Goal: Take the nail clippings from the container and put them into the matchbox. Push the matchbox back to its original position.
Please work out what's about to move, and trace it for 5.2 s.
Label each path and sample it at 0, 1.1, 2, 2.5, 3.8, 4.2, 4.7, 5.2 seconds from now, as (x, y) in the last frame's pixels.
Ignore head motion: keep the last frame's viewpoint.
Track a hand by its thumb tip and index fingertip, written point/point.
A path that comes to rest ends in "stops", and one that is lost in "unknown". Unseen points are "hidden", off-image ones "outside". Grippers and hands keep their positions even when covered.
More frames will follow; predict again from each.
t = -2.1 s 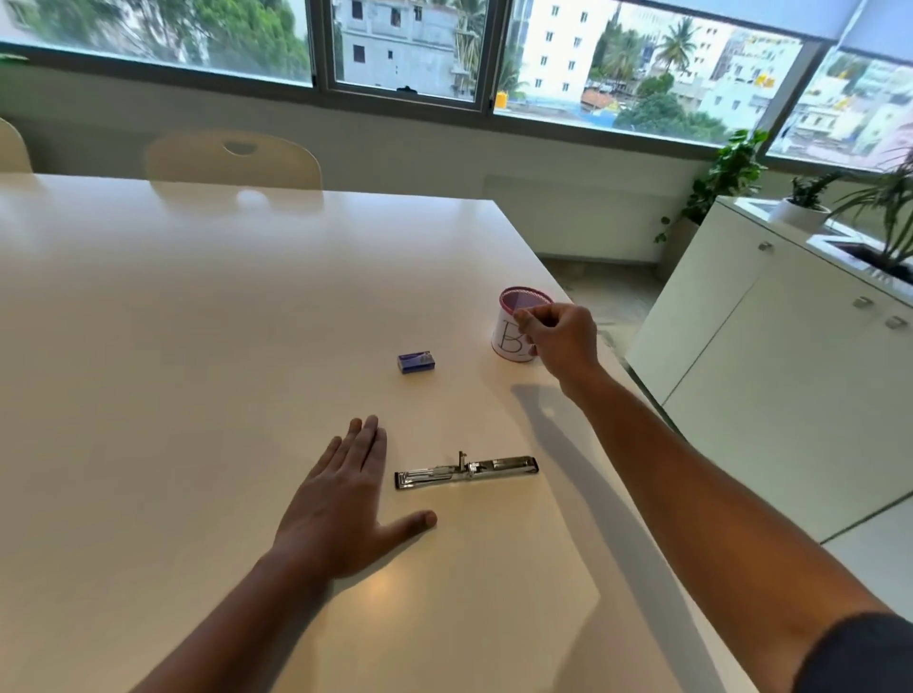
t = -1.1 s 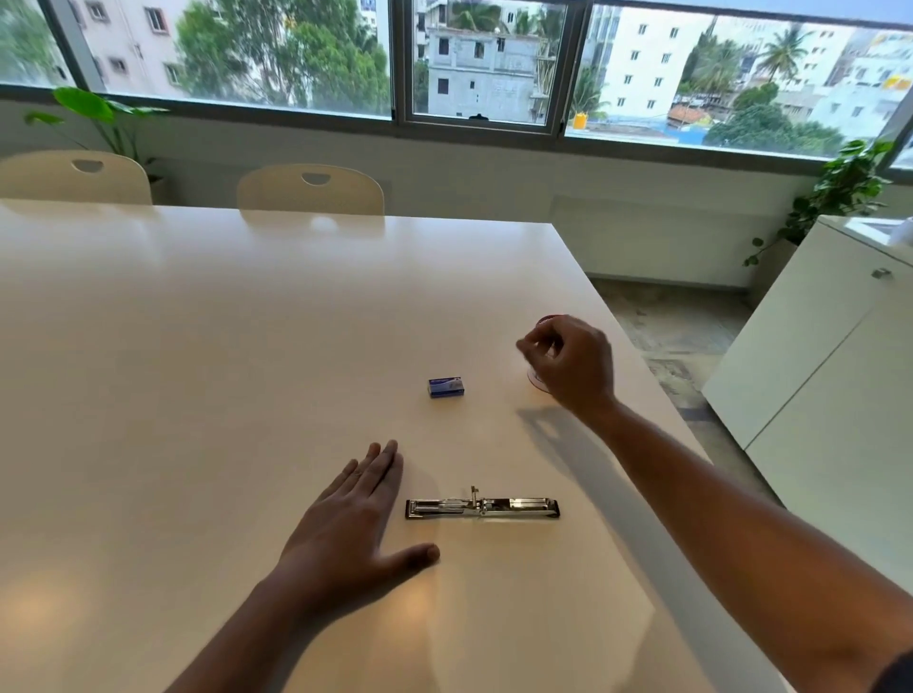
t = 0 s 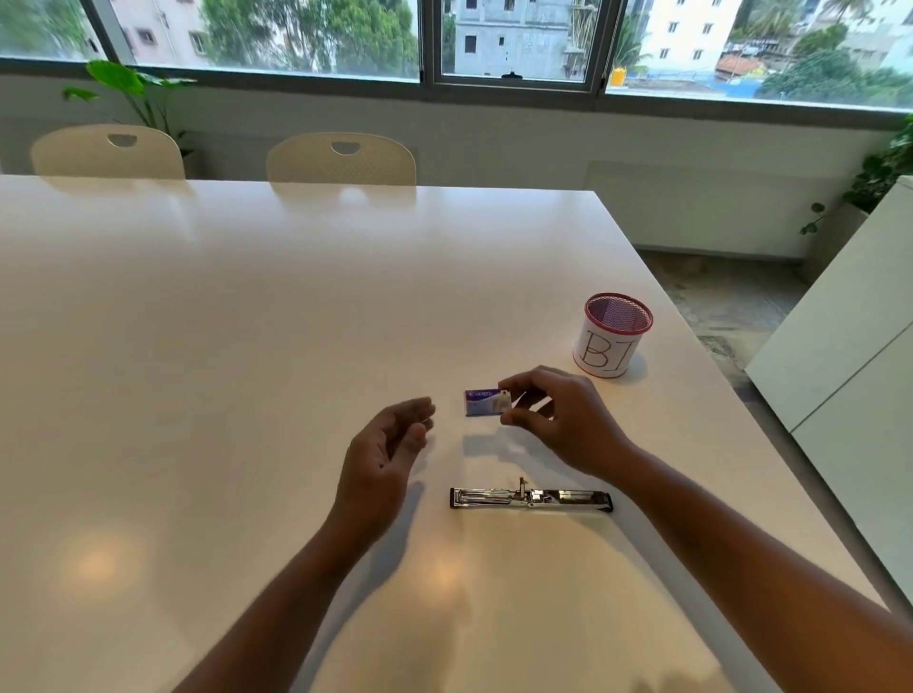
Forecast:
small blue staple box: (488, 402) (477, 444) (487, 445) (483, 449) (480, 415) (481, 393) (485, 377) (483, 378)
small strip of staples: hidden hidden hidden (515, 456) hidden hidden hidden (517, 432)
left hand: (418, 431)/(429, 404) (452, 442)/(462, 428) (468, 452)/(466, 433) (464, 454)/(463, 434) (462, 415)/(464, 401) (465, 385)/(457, 374) (467, 365)/(460, 364) (454, 442)/(460, 437)
right hand: (504, 415)/(503, 385) (512, 439)/(510, 416) (526, 430)/(528, 437) (522, 458)/(526, 456) (545, 428)/(539, 419) (543, 421)/(540, 411) (540, 416)/(540, 397) (524, 437)/(524, 420)

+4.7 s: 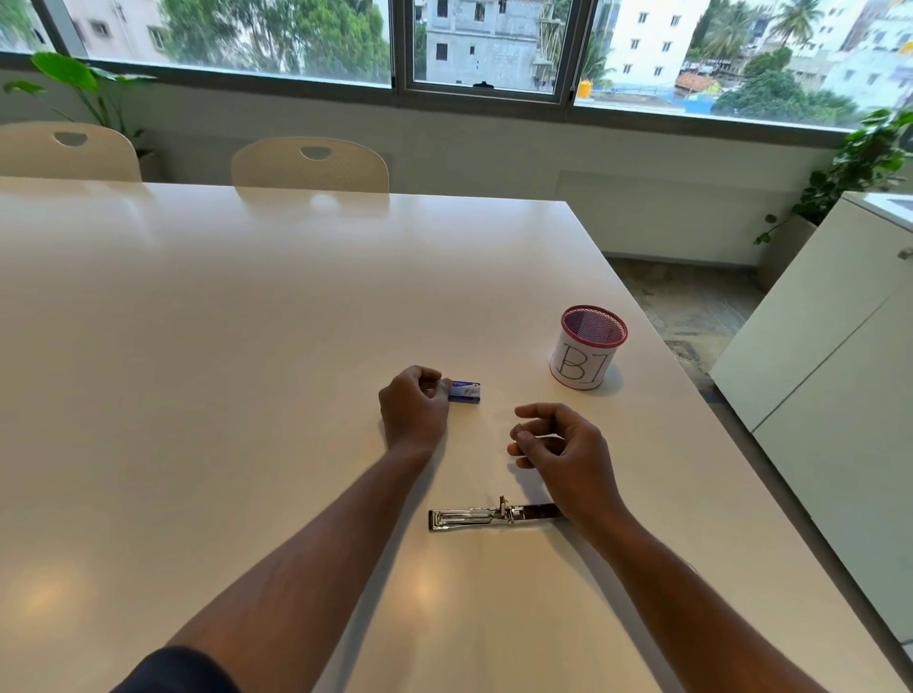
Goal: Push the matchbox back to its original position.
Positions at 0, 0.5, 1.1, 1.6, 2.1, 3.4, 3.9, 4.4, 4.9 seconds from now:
metal stapler with black ends: (505, 514) (505, 514) (505, 514) (505, 514) (505, 514) (478, 522) (476, 520) (468, 522) (485, 520)
small strip of staples: hidden (497, 451) (469, 486) (466, 483) (475, 508) (475, 514) hidden hidden hidden
left hand: (443, 379)/(437, 378) (432, 461)/(438, 456) (458, 492)/(457, 476) (457, 485)/(455, 476) (470, 539)/(458, 491) (464, 535)/(458, 498) (458, 531)/(457, 496) stops
right hand: (519, 433)/(519, 413) (504, 456)/(503, 439) (472, 493)/(476, 467) (470, 488)/(474, 472) (480, 512)/(480, 500) (484, 519)/(478, 506) (473, 548)/(478, 511) (446, 565)/(448, 506) (483, 537)/(492, 490)

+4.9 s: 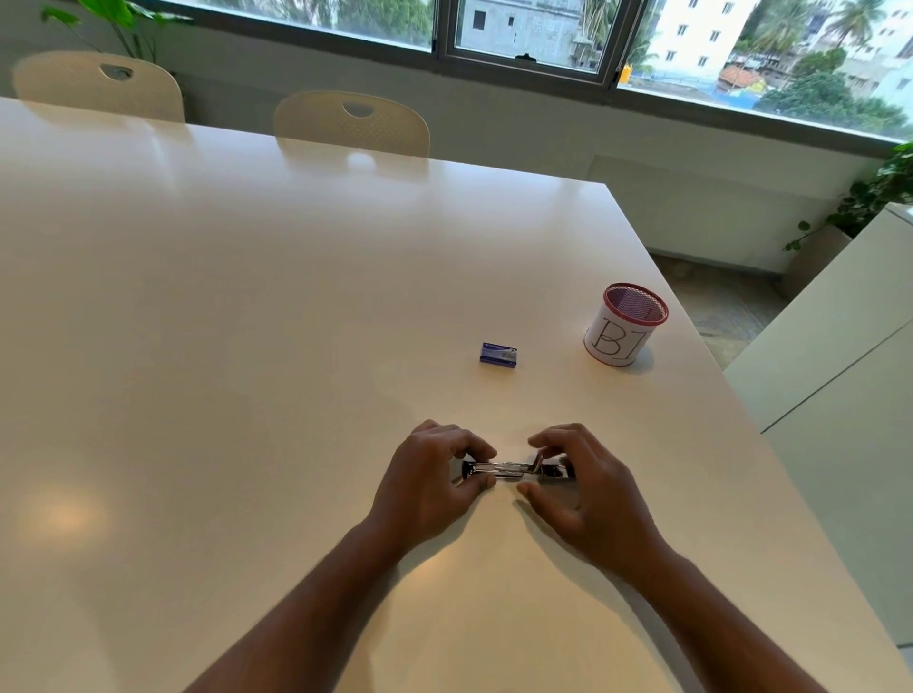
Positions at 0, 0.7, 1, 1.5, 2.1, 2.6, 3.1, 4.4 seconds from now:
metal stapler with black ends: (524, 470) (511, 471) (514, 471) (532, 474) (540, 463) (506, 458) (524, 458) (523, 459)
left hand: (497, 476)/(496, 450) (496, 476)/(493, 453) (495, 477)/(494, 452) (494, 482)/(489, 464) (487, 469)/(487, 452) (481, 464)/(488, 446) (479, 474)/(489, 419) (494, 482)/(490, 418)
right hand: (521, 485)/(531, 444) (521, 498)/(515, 469) (520, 497)/(515, 468) (556, 485)/(560, 469) (558, 477)/(573, 447) (503, 469)/(507, 436) (509, 479)/(514, 443) (523, 475)/(524, 438)

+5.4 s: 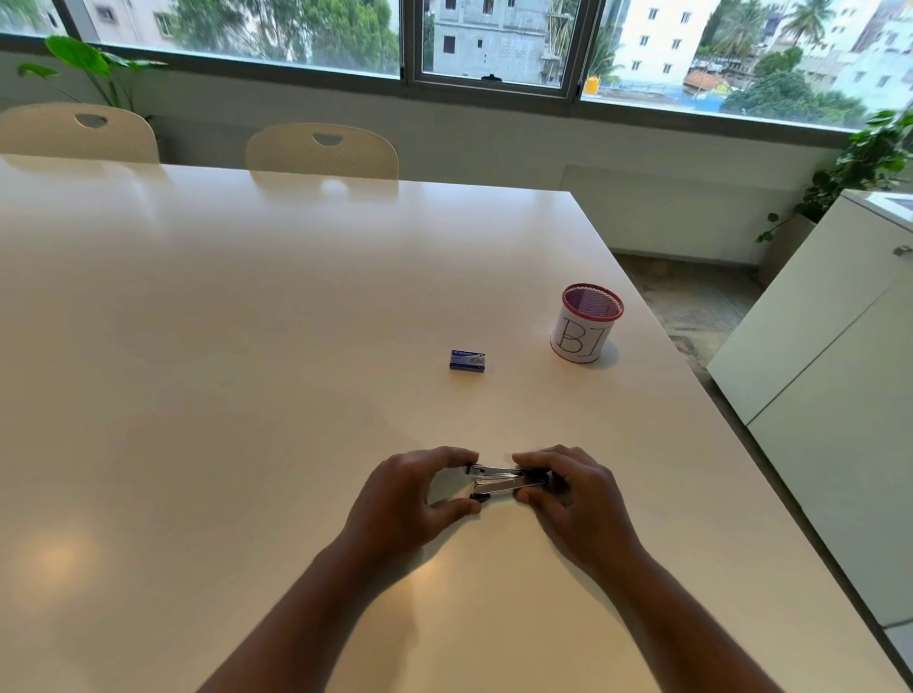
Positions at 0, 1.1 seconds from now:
left hand: (481, 504)/(478, 451) (512, 511)/(477, 443)

